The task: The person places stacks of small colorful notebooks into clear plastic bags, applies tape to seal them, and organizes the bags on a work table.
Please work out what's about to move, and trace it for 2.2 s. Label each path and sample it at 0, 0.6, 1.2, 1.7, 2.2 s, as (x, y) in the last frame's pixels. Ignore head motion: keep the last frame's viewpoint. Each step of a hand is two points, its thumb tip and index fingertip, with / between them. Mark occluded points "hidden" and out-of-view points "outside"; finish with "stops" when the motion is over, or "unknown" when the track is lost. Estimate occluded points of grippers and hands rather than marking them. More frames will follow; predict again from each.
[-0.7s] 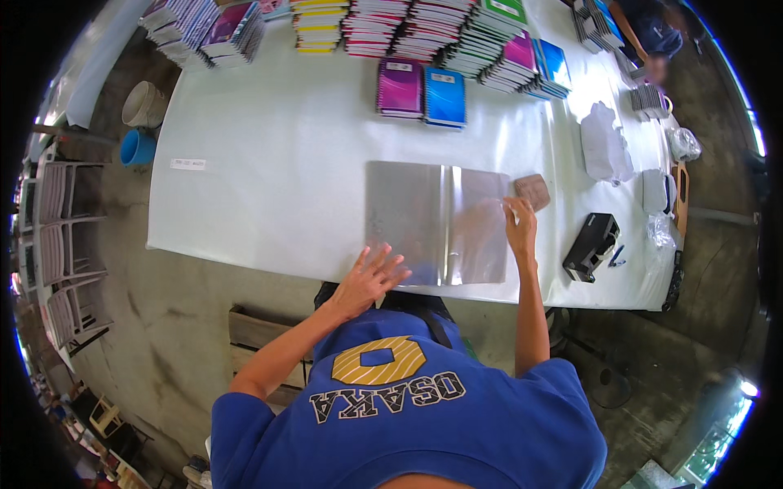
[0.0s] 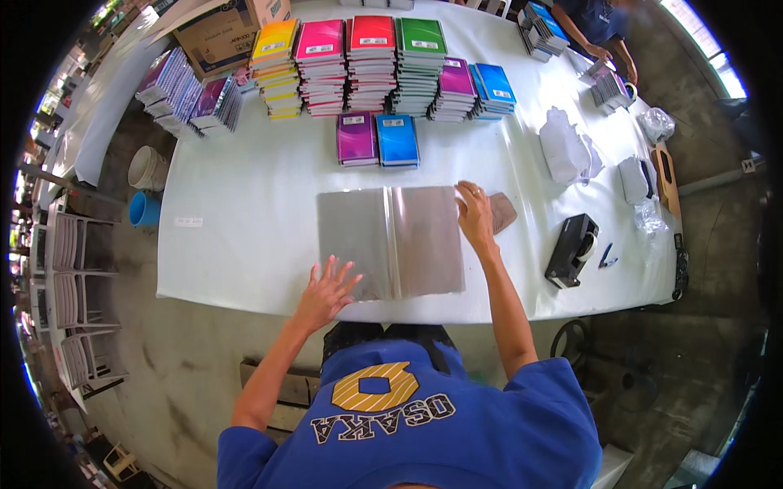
purple spiral notebook: (456, 77) (456, 77) (472, 83) (330, 207) (293, 218)
blue spiral notebook: (398, 138) (398, 138) (398, 138) (401, 134) (373, 149)
left hand: (349, 301)/(361, 275) (367, 232)/(359, 203) (414, 114)/(438, 121) (323, 199)/(333, 188) (267, 208)/(307, 200)
right hand: (458, 199)/(456, 185) (429, 125)/(427, 106) (484, 115)/(478, 103) (406, 134)/(419, 127) (395, 134)/(387, 126)

